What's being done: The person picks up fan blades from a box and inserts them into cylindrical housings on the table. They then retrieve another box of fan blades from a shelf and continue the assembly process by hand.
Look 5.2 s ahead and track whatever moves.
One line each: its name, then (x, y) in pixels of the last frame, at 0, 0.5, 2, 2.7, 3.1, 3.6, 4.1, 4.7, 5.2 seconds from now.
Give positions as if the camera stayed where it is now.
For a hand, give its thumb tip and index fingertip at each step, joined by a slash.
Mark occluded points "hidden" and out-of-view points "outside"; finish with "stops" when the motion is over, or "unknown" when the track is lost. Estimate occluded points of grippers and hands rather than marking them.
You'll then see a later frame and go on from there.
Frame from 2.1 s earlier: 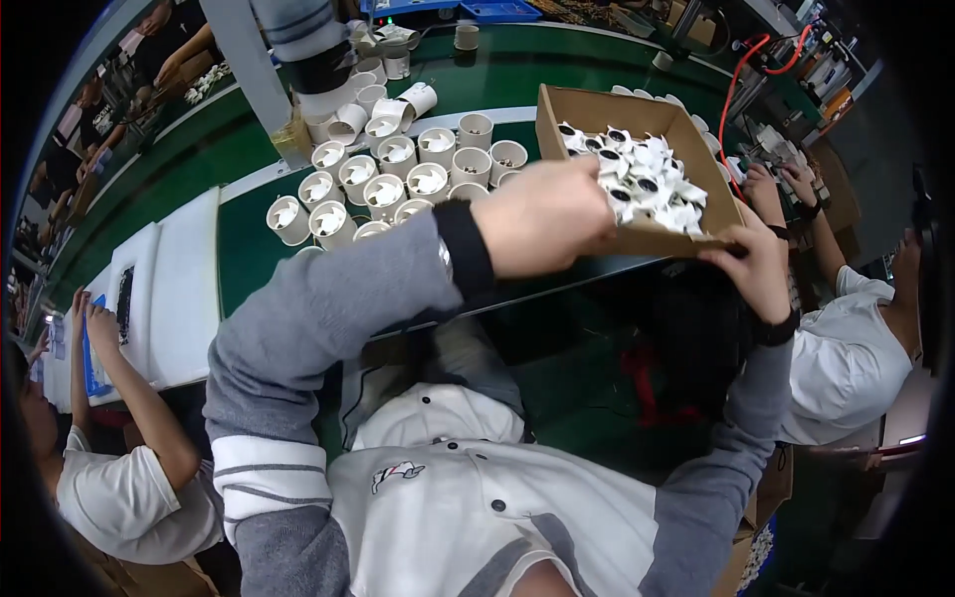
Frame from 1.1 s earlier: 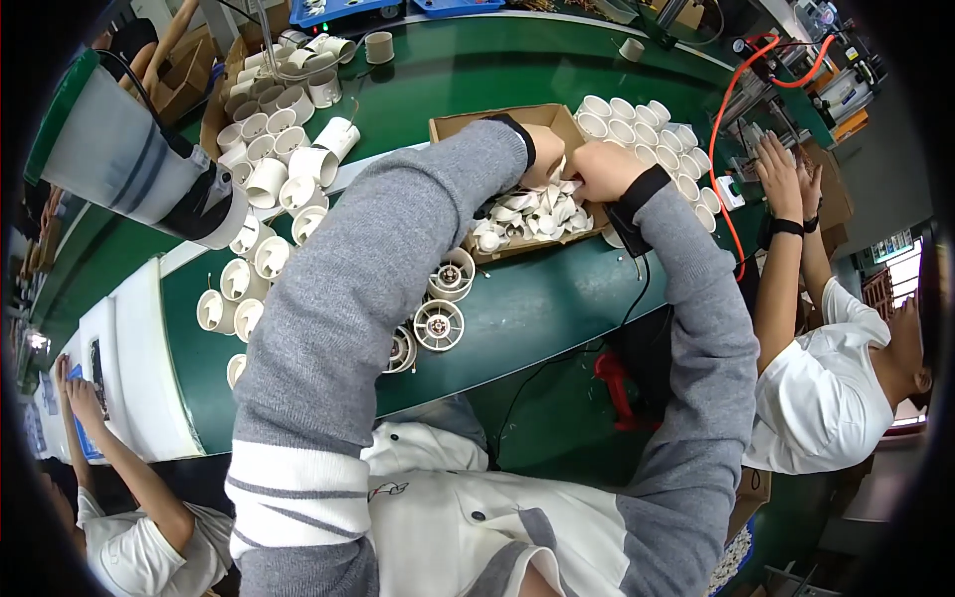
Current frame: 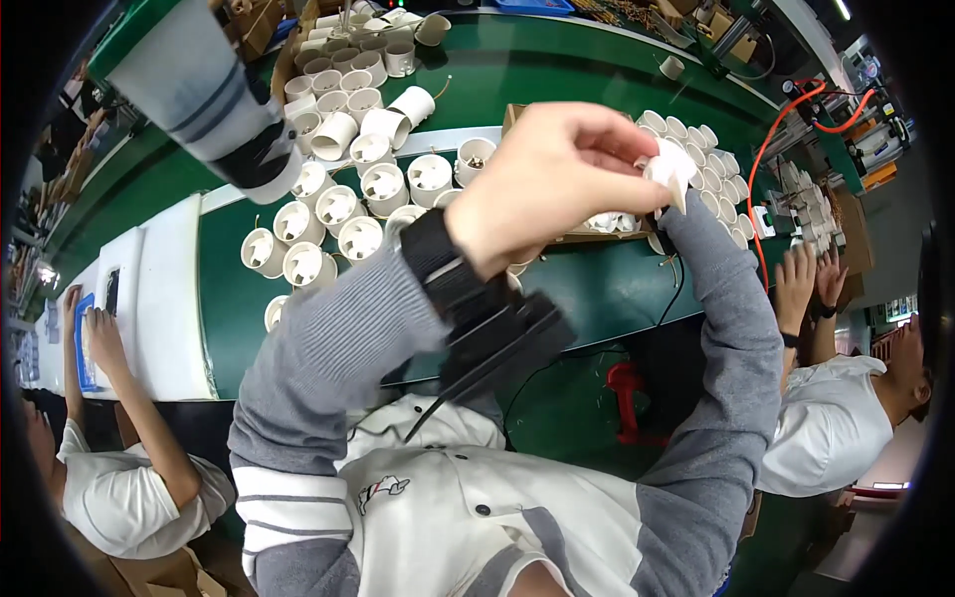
white plastic fan blade: (670, 169) (386, 364) (430, 328) hidden hidden (425, 315) stops
white plastic fan blade: hidden (560, 371) (493, 311) (486, 295) (482, 299) (478, 297) stops
left hand: (630, 189)/(625, 148) (334, 386)/(388, 310) (420, 338)/(425, 313) (431, 312)/(441, 298) (438, 306)/(438, 300) (447, 265)/(447, 253) (558, 183)/(566, 177) (544, 167)/(551, 160) (553, 182)/(561, 181)
right hand: (593, 160)/(585, 155) (594, 352)/(543, 297) (514, 314)/(516, 285) (502, 300)/(498, 282) (499, 302)/(502, 296) (497, 294)/(495, 290) (594, 226)/(593, 212) (598, 188)/(602, 172) (607, 186)/(608, 182)

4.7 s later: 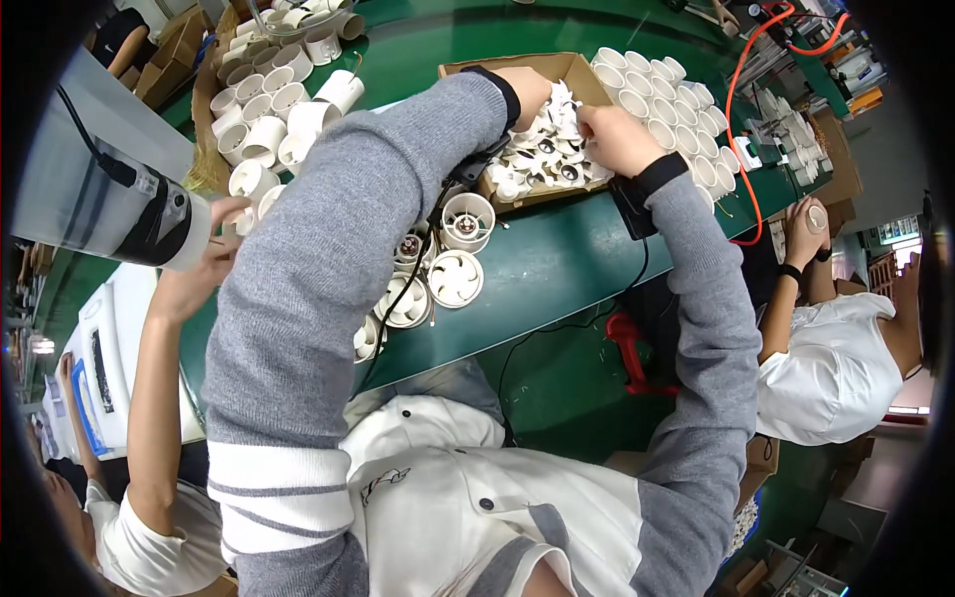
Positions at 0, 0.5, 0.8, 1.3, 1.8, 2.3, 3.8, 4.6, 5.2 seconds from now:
white plastic fan blade: hidden hidden hidden hidden (533, 202) (419, 214) (420, 220) (403, 240) (393, 252)
white plastic fan blade: hidden hidden hidden (614, 134) (654, 247) (497, 224) (459, 212) stops
left hand: (522, 121)/(530, 113) (533, 136)/(543, 134) (526, 128)/(533, 126) (521, 119)/(535, 114) (490, 259)/(525, 159) (402, 255)/(397, 221) (399, 235)/(402, 228) (523, 146)/(526, 136) (502, 140)/(511, 133)
right hand: (584, 140)/(587, 122) (594, 137)/(595, 132) (597, 143)/(598, 135) (626, 136)/(621, 124) (687, 258)/(633, 199) (532, 220)/(507, 193) (474, 205)/(477, 193) (579, 145)/(581, 128) (585, 157)/(578, 133)

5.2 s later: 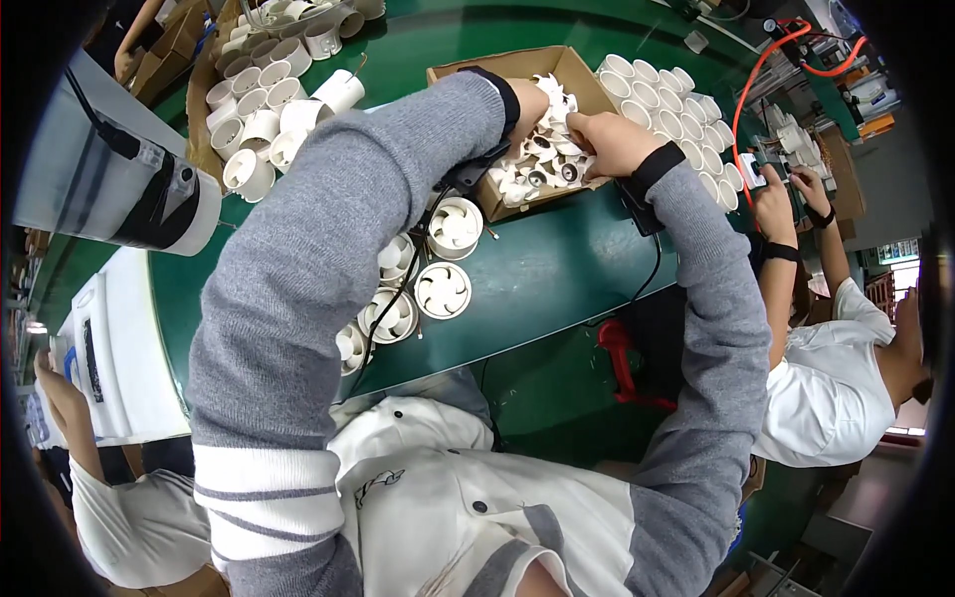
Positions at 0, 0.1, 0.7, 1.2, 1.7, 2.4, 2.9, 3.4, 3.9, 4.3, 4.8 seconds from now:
white plastic fan blade: hidden hidden hidden (605, 64) (434, 393) (351, 363) (306, 344) (330, 291) (355, 243) (375, 210) (359, 207)
white plastic fan blade: hidden hidden hidden (625, 130) (528, 274) (528, 271) (412, 357) (440, 168) (444, 181) (435, 175) (435, 175)
left hand: (506, 145)/(516, 138) (508, 138)/(515, 132) (534, 154)/(539, 141) (592, 84)/(602, 61) (423, 387)/(436, 368) (293, 325)/(294, 321) (316, 350)/(320, 334) (395, 191)/(402, 174) (395, 198)/(394, 201) (366, 221)/(361, 218) (400, 275)/(388, 263)
right hand: (590, 166)/(584, 142) (591, 162)/(586, 138) (599, 159)/(590, 148) (619, 152)/(618, 95) (546, 281)/(542, 257) (553, 275)/(541, 254) (439, 364)/(417, 309) (462, 158)/(448, 138) (460, 176)/(454, 165) (466, 143)/(450, 135) (557, 132)/(534, 93)

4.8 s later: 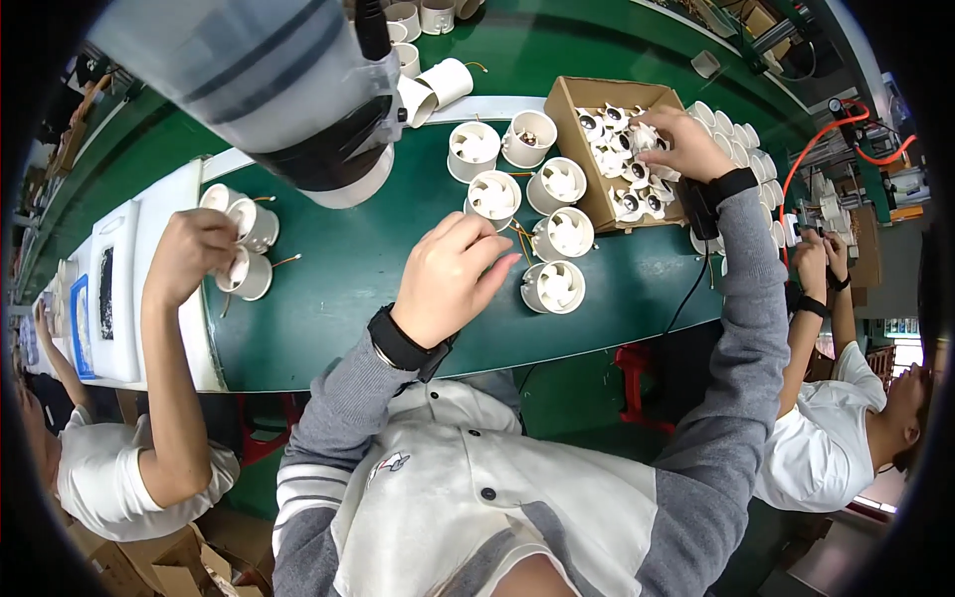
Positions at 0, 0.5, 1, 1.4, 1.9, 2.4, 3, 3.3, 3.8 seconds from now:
white plastic fan blade: (645, 137) (645, 179) (569, 243) (548, 213) (535, 133) stops
left hand: (508, 262)/(502, 249) (574, 249)/(589, 194) (582, 284)/(579, 194) (559, 246)/(550, 157) (582, 313)/(589, 231) (578, 330)/(598, 256) (571, 274)/(570, 231) (582, 305)/(586, 251) (573, 299)/(588, 269)
right hand: (646, 162)/(633, 122) (701, 181)/(617, 148) (623, 215)/(556, 202) (572, 201)/(550, 157) (547, 128)/(535, 116) (540, 140)/(530, 123) (544, 136)/(533, 120) (539, 141)/(536, 129) (534, 139)/(523, 127)

